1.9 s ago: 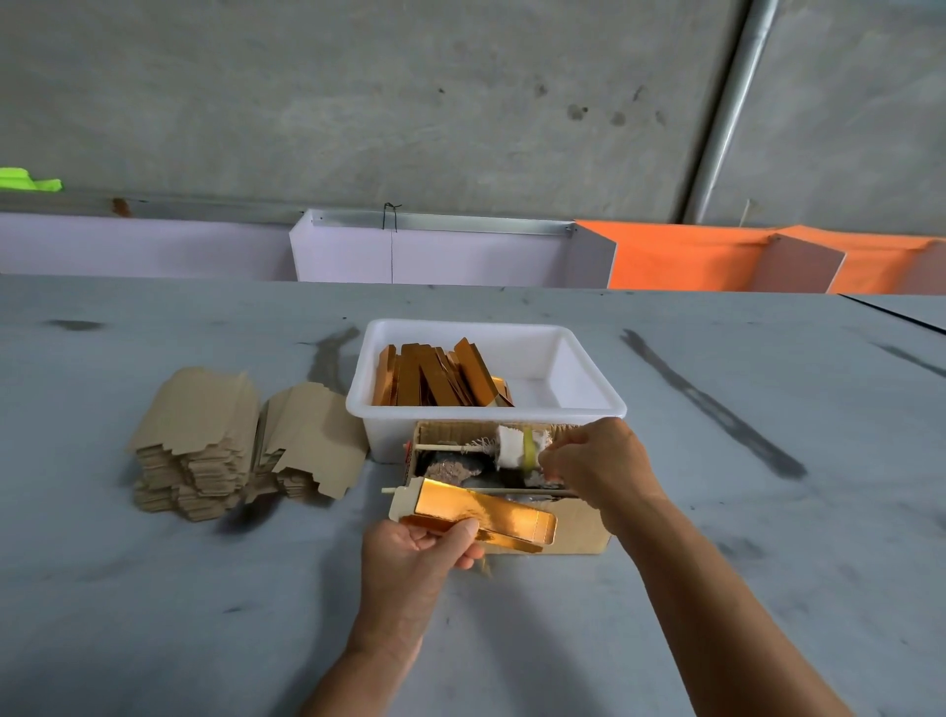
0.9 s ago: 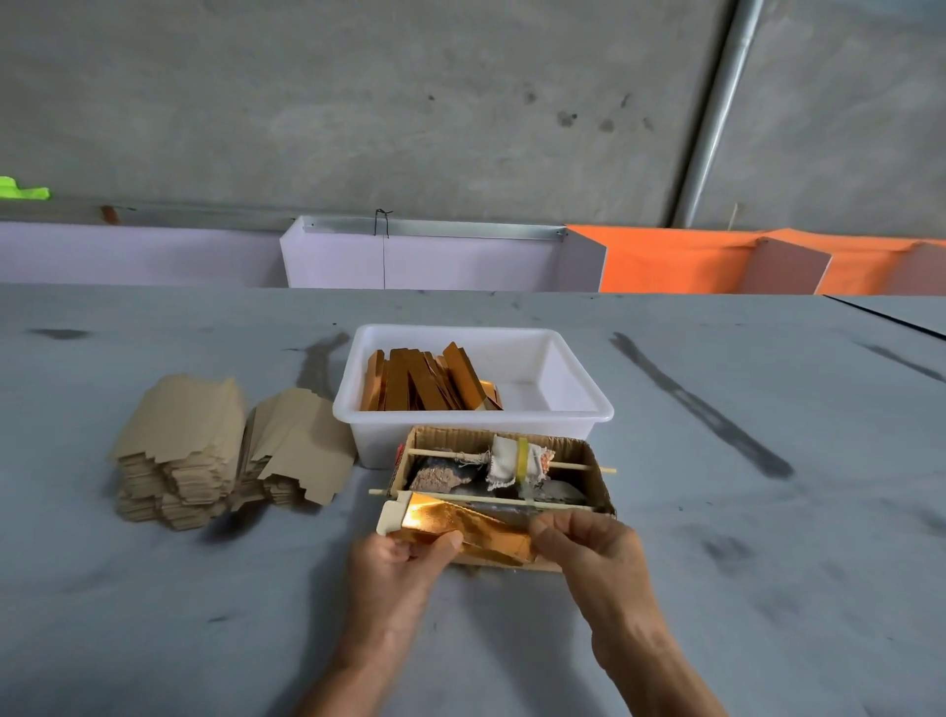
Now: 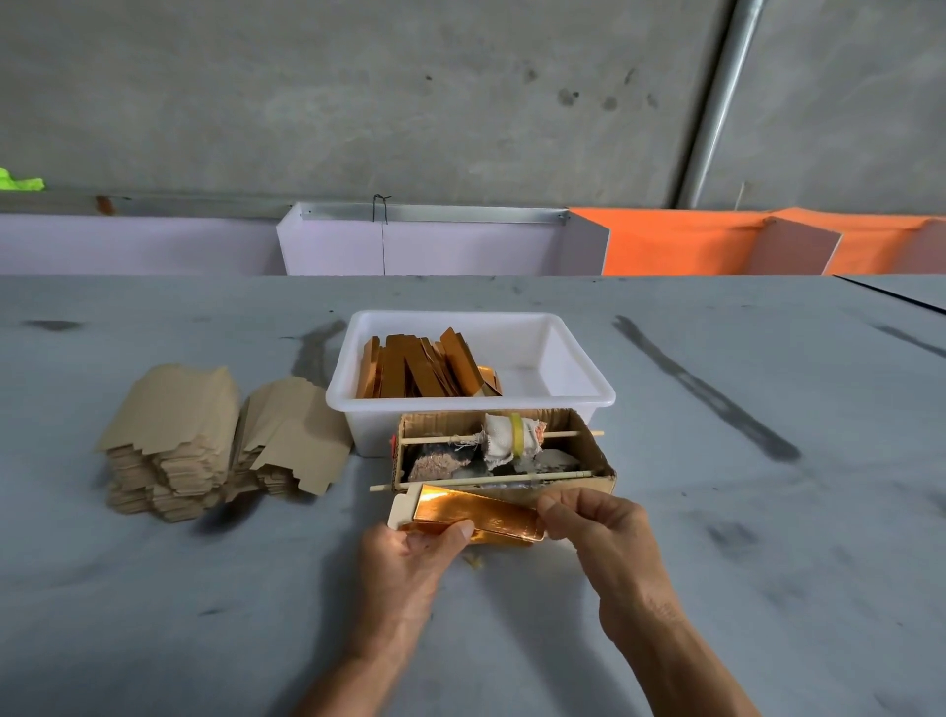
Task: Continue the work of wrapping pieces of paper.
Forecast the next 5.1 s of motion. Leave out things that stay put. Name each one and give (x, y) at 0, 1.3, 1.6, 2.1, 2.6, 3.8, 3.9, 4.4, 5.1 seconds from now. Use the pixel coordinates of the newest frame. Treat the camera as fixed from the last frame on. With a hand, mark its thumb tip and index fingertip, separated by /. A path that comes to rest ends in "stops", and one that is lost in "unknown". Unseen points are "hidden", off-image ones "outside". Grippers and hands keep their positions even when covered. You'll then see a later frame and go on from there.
right hand: (537, 494)/(533, 521) (485, 542)/(481, 564) (483, 531)/(480, 563) (480, 518)/(474, 547) (475, 521)/(472, 547) (463, 565)/(462, 567) (456, 567)/(461, 567) (462, 553)/(502, 551) (480, 558)/(499, 552)

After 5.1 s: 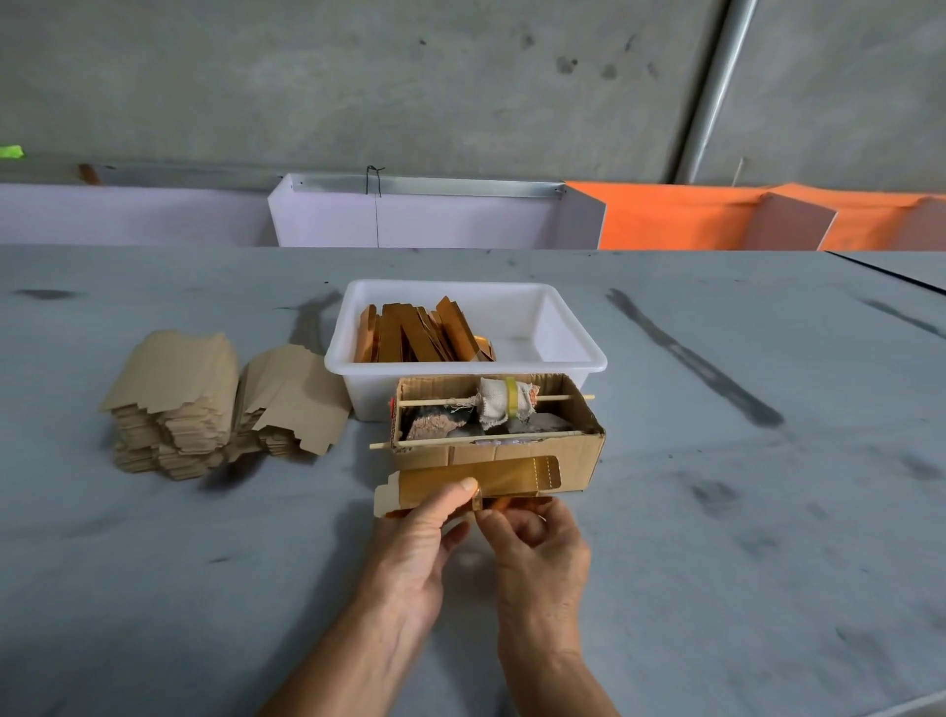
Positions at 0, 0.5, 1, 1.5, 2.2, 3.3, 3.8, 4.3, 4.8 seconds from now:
gold foil paper blank: (469, 483) (474, 488) (475, 490) (484, 482) (480, 476) (455, 392) (470, 313) (447, 324) (476, 328)
left hand: (470, 482)/(455, 465) (480, 494)/(464, 479) (477, 490)/(474, 491) (476, 496)/(468, 492) (471, 495)/(463, 492) (404, 349)/(405, 363) (402, 337)/(415, 335) (396, 340)/(409, 335) (288, 404)/(301, 391)
right hand: (475, 510)/(493, 504) (485, 517)/(483, 505) (482, 499)/(483, 503) (479, 492)/(491, 485) (490, 477)/(499, 461) (492, 404)/(498, 408) (495, 330)/(492, 329) (473, 335)/(479, 334) (286, 369)/(283, 359)

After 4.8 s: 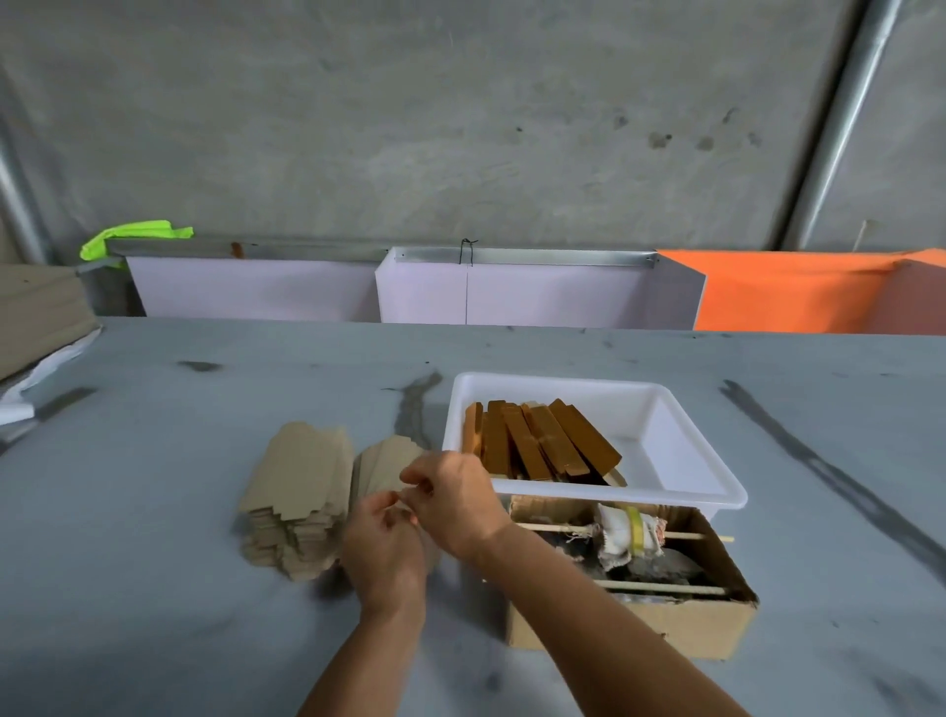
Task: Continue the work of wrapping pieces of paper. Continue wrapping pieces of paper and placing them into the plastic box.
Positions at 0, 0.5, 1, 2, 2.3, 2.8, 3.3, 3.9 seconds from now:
gold foil paper blank: (393, 473) (422, 489) (420, 491) (553, 606) (593, 672) outside outside outside
left hand: (402, 516)/(416, 504) (345, 537)/(348, 511) (359, 538)/(357, 514) (489, 562)/(492, 564) (539, 676)/(525, 697) outside outside outside
right hand: (404, 483)/(401, 469) (416, 542)/(407, 535) (416, 542)/(410, 536) (605, 574)/(595, 583) (682, 682)/(680, 706) outside outside outside

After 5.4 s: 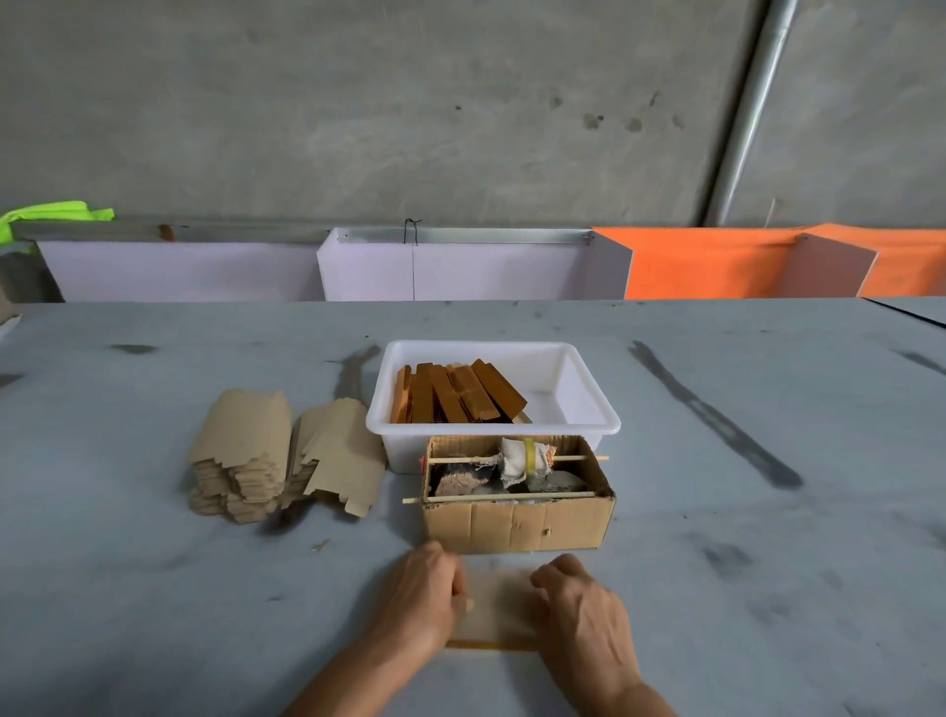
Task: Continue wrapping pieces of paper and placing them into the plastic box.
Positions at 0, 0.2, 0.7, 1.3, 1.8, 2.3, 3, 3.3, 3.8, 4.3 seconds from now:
gold foil paper blank: (498, 608) (491, 609) (489, 630) (493, 628) (493, 627) (493, 631) (501, 630) (499, 630) (496, 634) (498, 601)
left hand: (476, 580)/(467, 572) (474, 581)/(467, 548) (473, 604)/(459, 572) (470, 610)/(463, 571) (461, 574)/(469, 573) (441, 657)/(434, 649) (470, 599)/(475, 593) (443, 606)/(467, 597) (453, 616)/(447, 616) (449, 587)/(457, 576)
right hand: (537, 581)/(527, 576) (507, 576)/(508, 549) (502, 591)/(501, 566) (507, 589)/(502, 561) (523, 572)/(504, 577) (534, 630)/(538, 632) (543, 616)/(523, 630) (558, 641)/(541, 636) (536, 669)/(528, 621) (559, 582)/(554, 589)

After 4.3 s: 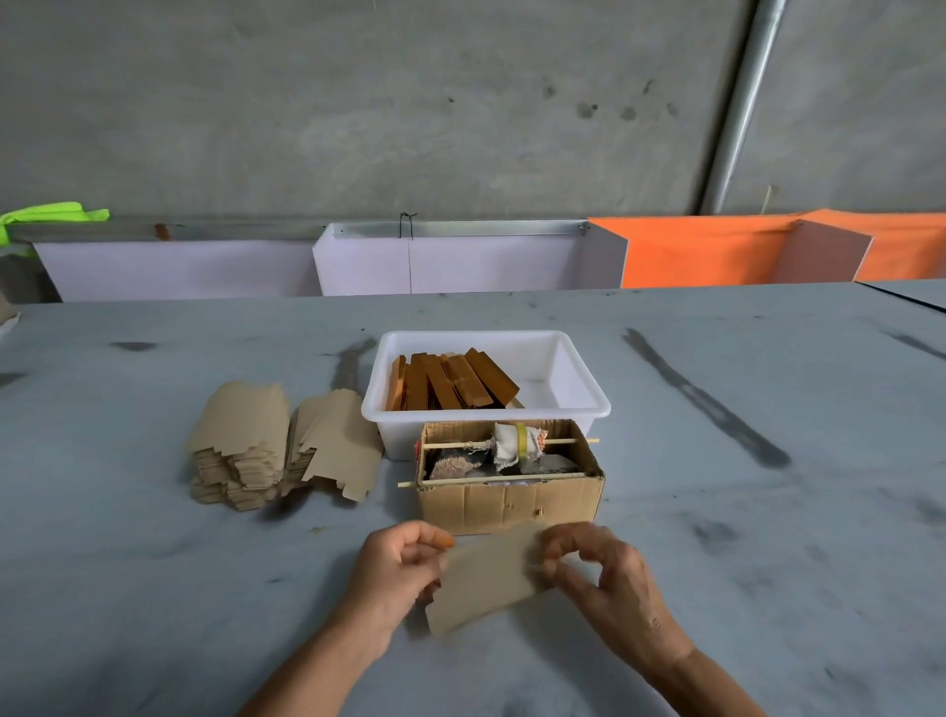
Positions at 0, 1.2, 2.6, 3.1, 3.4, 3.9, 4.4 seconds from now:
gold foil paper blank: (491, 577) (508, 525) (508, 488) (507, 500) (503, 487) (502, 504) (501, 503)
left hand: (444, 565)/(451, 554) (474, 533)/(468, 538) (470, 501)/(472, 511) (476, 516)/(473, 502) (489, 505)/(461, 484) (507, 523)/(495, 518) (463, 498)/(481, 513)
right hand: (549, 558)/(544, 564) (559, 521)/(556, 529) (545, 518)/(543, 524) (543, 522)/(559, 511) (534, 511)/(569, 477) (503, 529)/(518, 528) (555, 519)/(543, 519)

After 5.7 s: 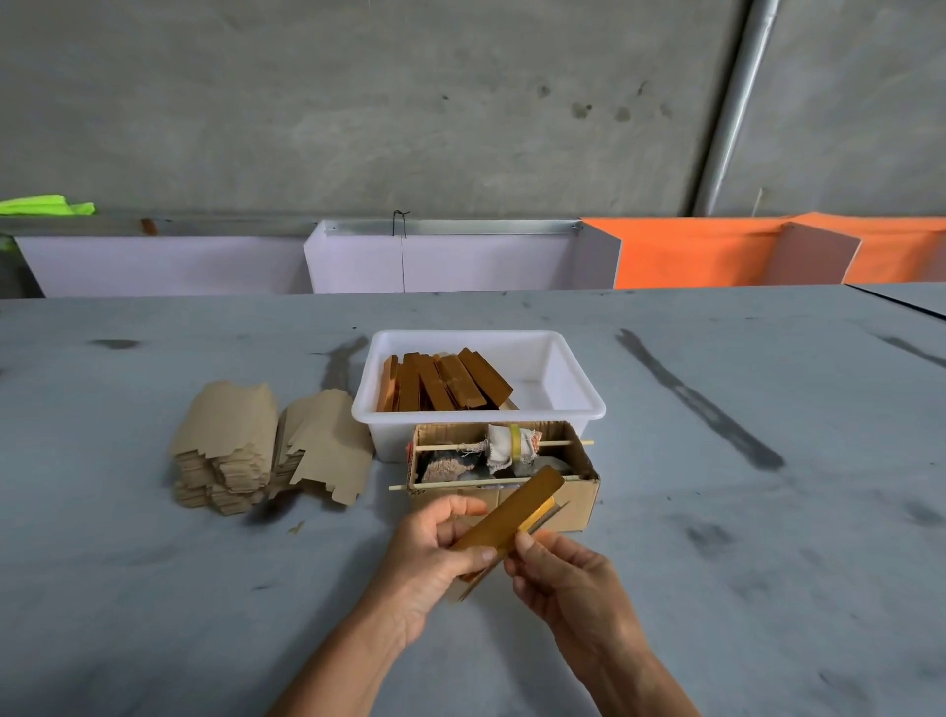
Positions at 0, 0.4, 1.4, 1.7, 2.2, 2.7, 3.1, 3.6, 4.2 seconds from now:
gold foil paper blank: (507, 525) (509, 532) (495, 513) (476, 490) (472, 507) (468, 509) (466, 507) (472, 506) (474, 505)
left hand: (495, 558)/(491, 515) (500, 554)/(497, 528) (494, 530)/(489, 531) (477, 506)/(475, 504) (470, 517)/(463, 513) (466, 516)/(458, 511) (464, 512)/(457, 506) (470, 513)/(466, 509) (473, 511)/(472, 514)
right hand: (508, 544)/(502, 546) (508, 550)/(513, 563) (514, 533)/(519, 534) (548, 491)/(539, 502) (524, 445)/(529, 453) (521, 458)/(533, 453) (518, 458)/(539, 443) (529, 444)/(537, 432) (524, 467)/(536, 442)

